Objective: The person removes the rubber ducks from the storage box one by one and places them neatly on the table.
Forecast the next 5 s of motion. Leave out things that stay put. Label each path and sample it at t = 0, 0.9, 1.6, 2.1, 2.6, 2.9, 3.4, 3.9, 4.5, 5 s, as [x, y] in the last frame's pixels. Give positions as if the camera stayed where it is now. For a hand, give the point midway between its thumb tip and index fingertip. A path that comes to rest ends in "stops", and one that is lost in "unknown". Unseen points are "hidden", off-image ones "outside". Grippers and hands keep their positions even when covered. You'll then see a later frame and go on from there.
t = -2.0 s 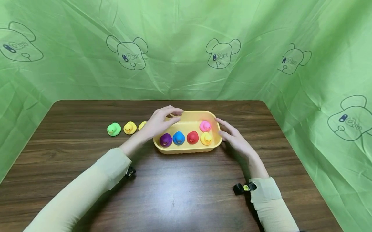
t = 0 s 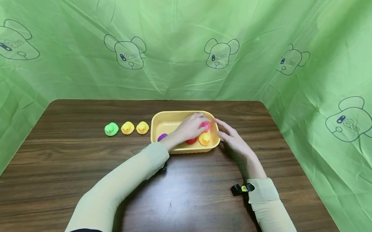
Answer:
pink rubber duck: [205, 126] [204, 127] [202, 126] [197, 125] [190, 124] [183, 123] [173, 122] [164, 120] [150, 122] [137, 122]
left hand: [209, 125] [208, 126] [205, 124] [202, 124] [193, 123] [186, 123] [176, 121] [165, 120] [151, 121] [136, 122]

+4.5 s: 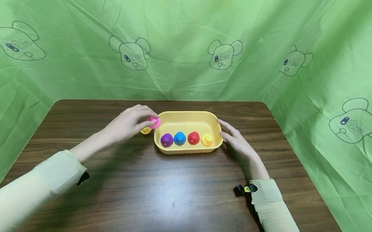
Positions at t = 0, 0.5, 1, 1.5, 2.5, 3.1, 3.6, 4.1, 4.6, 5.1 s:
pink rubber duck: [154, 122] [140, 122] [127, 123] [115, 124] [99, 126] [97, 128] stops
left hand: [155, 121] [140, 122] [126, 123] [113, 124] [96, 125] [94, 128] [95, 129] [96, 128] [98, 123] [111, 118]

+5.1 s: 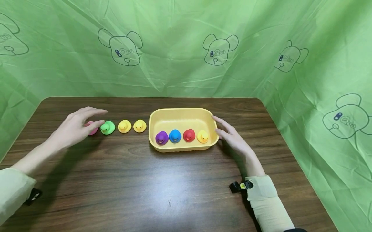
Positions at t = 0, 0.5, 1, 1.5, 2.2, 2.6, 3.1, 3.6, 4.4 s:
left hand: [102, 117] [120, 118] [130, 120] [145, 122] [160, 133] [162, 137] [163, 140] [163, 139] [162, 135]

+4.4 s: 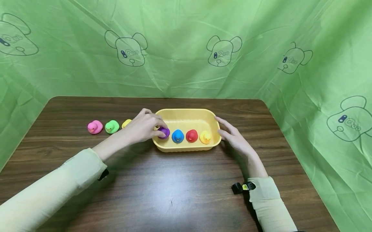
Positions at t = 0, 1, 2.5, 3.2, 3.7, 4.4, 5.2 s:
purple rubber duck: [163, 133] [158, 129] [142, 137] [142, 140] stops
left hand: [165, 135] [158, 130] [142, 137] [142, 140] [142, 142] [142, 142] [148, 131]

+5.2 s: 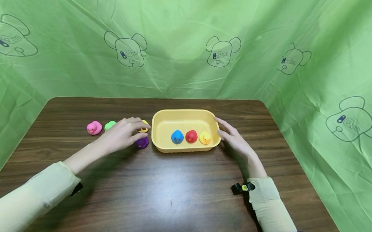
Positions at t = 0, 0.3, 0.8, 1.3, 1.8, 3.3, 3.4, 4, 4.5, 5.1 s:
blue rubber duck: [177, 137] [177, 137] [177, 137] [177, 137] [177, 137] [177, 137] [177, 136] [174, 133] [169, 132] [162, 130]
left hand: [147, 132] [152, 128] [163, 129] [171, 132] [178, 134] [180, 136] [180, 136] [177, 133] [171, 132] [164, 130]

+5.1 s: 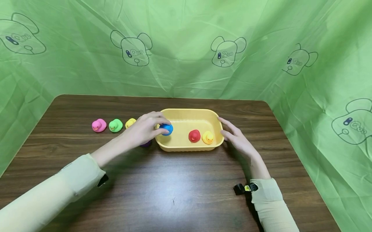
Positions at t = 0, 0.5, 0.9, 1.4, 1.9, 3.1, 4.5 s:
blue rubber duck: [166, 129] [159, 130] [153, 131] [147, 132] [139, 134] [131, 139] [130, 140]
left hand: [168, 130] [160, 132] [154, 132] [146, 132] [139, 135] [130, 138] [128, 137]

